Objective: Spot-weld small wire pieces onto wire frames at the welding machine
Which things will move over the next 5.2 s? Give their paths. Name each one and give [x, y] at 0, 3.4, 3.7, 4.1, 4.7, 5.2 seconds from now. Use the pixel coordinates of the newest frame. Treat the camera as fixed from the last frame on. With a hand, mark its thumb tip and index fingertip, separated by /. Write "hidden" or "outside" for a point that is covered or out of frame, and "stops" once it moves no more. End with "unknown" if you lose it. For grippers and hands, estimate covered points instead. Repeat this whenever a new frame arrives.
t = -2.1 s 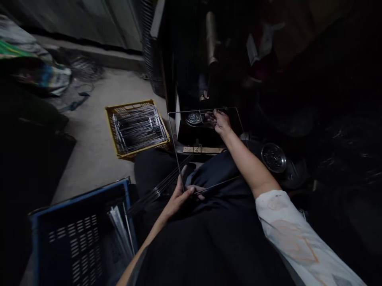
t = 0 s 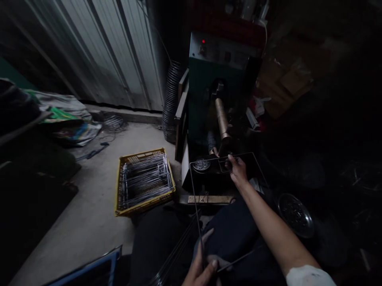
rectangular wire frame: [230, 207] hidden [229, 198] [222, 193] stops
small U-shaped wire piece: [225, 165] hidden [226, 163] [219, 160] [219, 156] [220, 156]
straight wire rod: hidden hidden hidden [228, 201] [226, 188] [227, 192]

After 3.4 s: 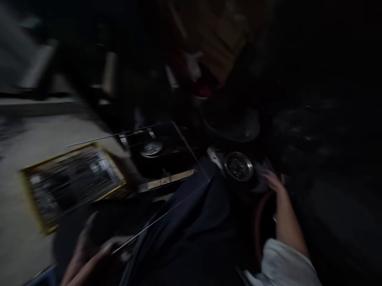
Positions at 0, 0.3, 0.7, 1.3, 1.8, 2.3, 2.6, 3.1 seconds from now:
rectangular wire frame: hidden [142, 177] [131, 175] [137, 172] [140, 172] [137, 168] [135, 167] [116, 120]
small U-shaped wire piece: hidden [128, 139] [116, 137] [124, 133] [128, 133] [124, 127] [123, 126] [96, 89]
straight wire rod: hidden hidden [146, 180] [140, 168] [144, 171] [142, 166] [141, 164] [124, 123]

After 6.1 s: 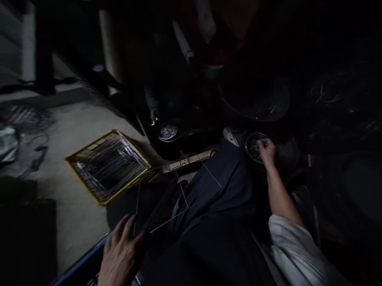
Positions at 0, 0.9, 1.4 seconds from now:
rectangular wire frame: [173, 193] [147, 156] [137, 159]
left hand: [140, 239]/[149, 229] [118, 196]/[126, 181] [112, 201]/[116, 185]

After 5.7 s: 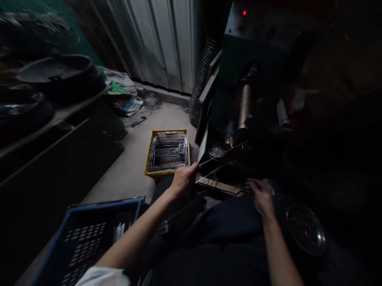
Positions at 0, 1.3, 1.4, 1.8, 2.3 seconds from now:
rectangular wire frame: [220, 161] [236, 152] [236, 151] [236, 147] [236, 146]
left hand: [194, 170]/[196, 173] [213, 164]/[215, 166] [213, 164]/[215, 165] [214, 162]/[216, 164] [215, 158]/[217, 161]

